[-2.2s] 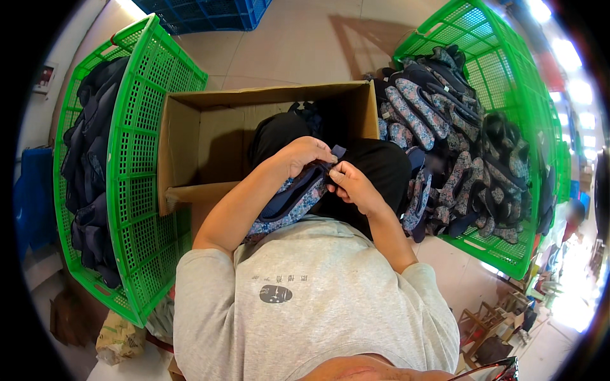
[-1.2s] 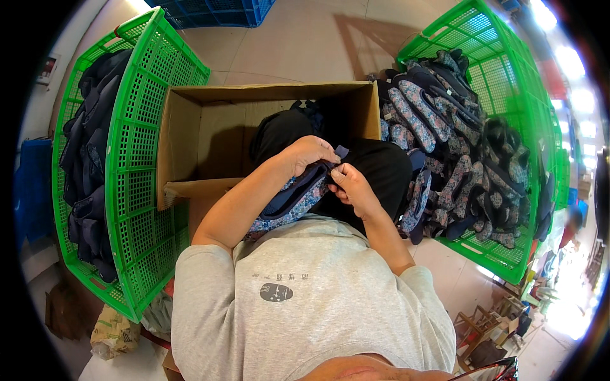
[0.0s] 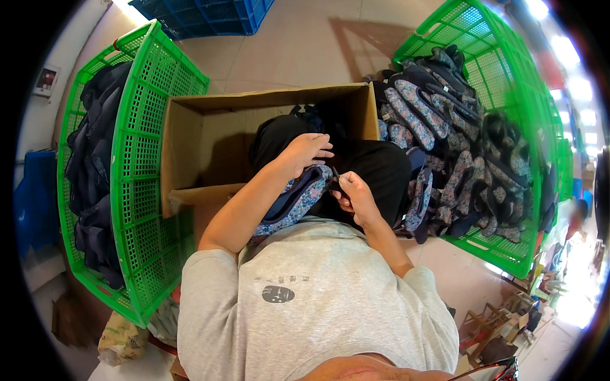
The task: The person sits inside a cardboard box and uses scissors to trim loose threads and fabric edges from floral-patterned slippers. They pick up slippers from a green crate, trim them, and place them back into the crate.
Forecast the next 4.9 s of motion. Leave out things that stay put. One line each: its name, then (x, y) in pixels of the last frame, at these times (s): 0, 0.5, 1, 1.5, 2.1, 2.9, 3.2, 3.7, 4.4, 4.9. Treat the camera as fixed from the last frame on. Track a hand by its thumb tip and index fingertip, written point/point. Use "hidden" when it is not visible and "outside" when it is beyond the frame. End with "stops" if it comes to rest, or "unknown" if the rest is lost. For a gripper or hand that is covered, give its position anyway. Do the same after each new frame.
floral slipper with navy sole: (294, 201) (284, 204) (288, 209) (326, 160) (325, 184) (310, 197) (313, 195) (307, 196) (295, 212) (301, 224)
small black scissors: (336, 178) (337, 180) (334, 177) (352, 142) (356, 145) (346, 168) (351, 176) (325, 159) (314, 177) (316, 182)
left hand: (328, 139)/(328, 140) (303, 181)/(319, 149) (310, 174)/(309, 166) (331, 162)/(328, 167) (320, 157)/(333, 133) (301, 185)/(302, 168) (300, 186)/(303, 172) (293, 177)/(305, 151) (286, 190)/(288, 184) (298, 207)/(302, 201)
right hand: (341, 177)/(339, 183) (327, 187)/(331, 181) (315, 179)/(329, 173) (333, 147)/(350, 124) (346, 152)/(346, 135) (325, 182)/(322, 163) (325, 180)/(330, 163) (318, 170)/(318, 153) (312, 196)/(304, 188) (314, 216)/(310, 205)

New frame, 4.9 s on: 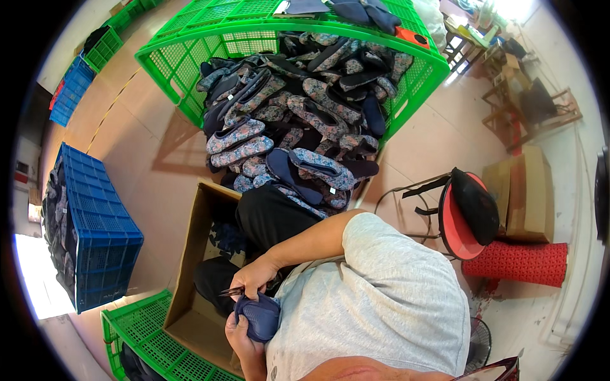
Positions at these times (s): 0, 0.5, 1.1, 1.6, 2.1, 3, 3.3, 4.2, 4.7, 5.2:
floral slipper with navy sole: (258, 316) (249, 311) (252, 304) (252, 305) (247, 307) (248, 304) (248, 305) (248, 305) (247, 306) (222, 315)
small black scissors: (232, 291) (229, 284) (226, 283) (227, 283) (225, 282) (226, 281) (226, 281) (225, 280) (225, 280) (231, 279)
left hand: (241, 314)/(245, 305) (226, 315)/(236, 297) (237, 311)/(243, 286) (233, 311)/(240, 286) (225, 309)/(234, 288) (223, 309)/(233, 285) (224, 308)/(234, 285) (223, 308)/(234, 286) (223, 308)/(233, 286) (207, 310)/(203, 297)
right hand: (257, 304)/(247, 303) (242, 300)/(236, 298) (233, 299)/(231, 299) (233, 299)/(232, 299) (229, 299)/(230, 299) (229, 296)/(231, 297) (230, 297)/(231, 297) (230, 297)/(232, 297) (228, 297)/(229, 295) (229, 292)/(231, 290)

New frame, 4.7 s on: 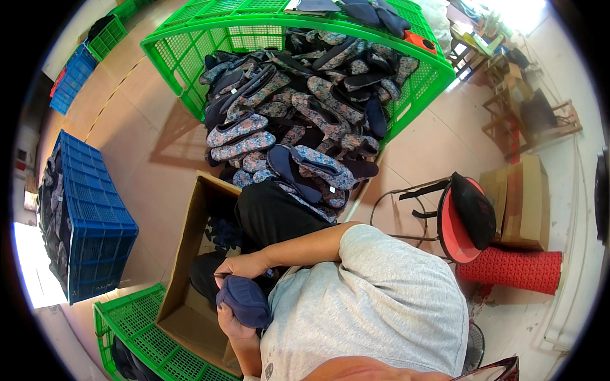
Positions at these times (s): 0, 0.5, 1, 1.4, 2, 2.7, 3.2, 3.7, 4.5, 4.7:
floral slipper with navy sole: (244, 302) (218, 311) (229, 291) (226, 292) (222, 294) (223, 296) (224, 293) (225, 283) stops
small black scissors: (222, 275) (228, 274) (238, 265) (237, 269) (234, 261) (229, 258) (232, 264) (232, 253) stops
left hand: (220, 304)/(230, 282) (203, 305)/(200, 292) (217, 272)/(228, 283) (218, 271)/(230, 281) (227, 270)/(221, 264) (226, 268)/(219, 260) (229, 270)/(231, 266) (234, 259)/(234, 255) (235, 258)/(231, 251) (235, 258)/(231, 251)
right hand: (225, 293)/(226, 291) (226, 287)/(227, 285) (238, 275)/(234, 268) (236, 283)/(232, 267) (231, 272)/(227, 255) (228, 266)/(224, 257) (233, 272)/(230, 263) (231, 260)/(230, 253) stops

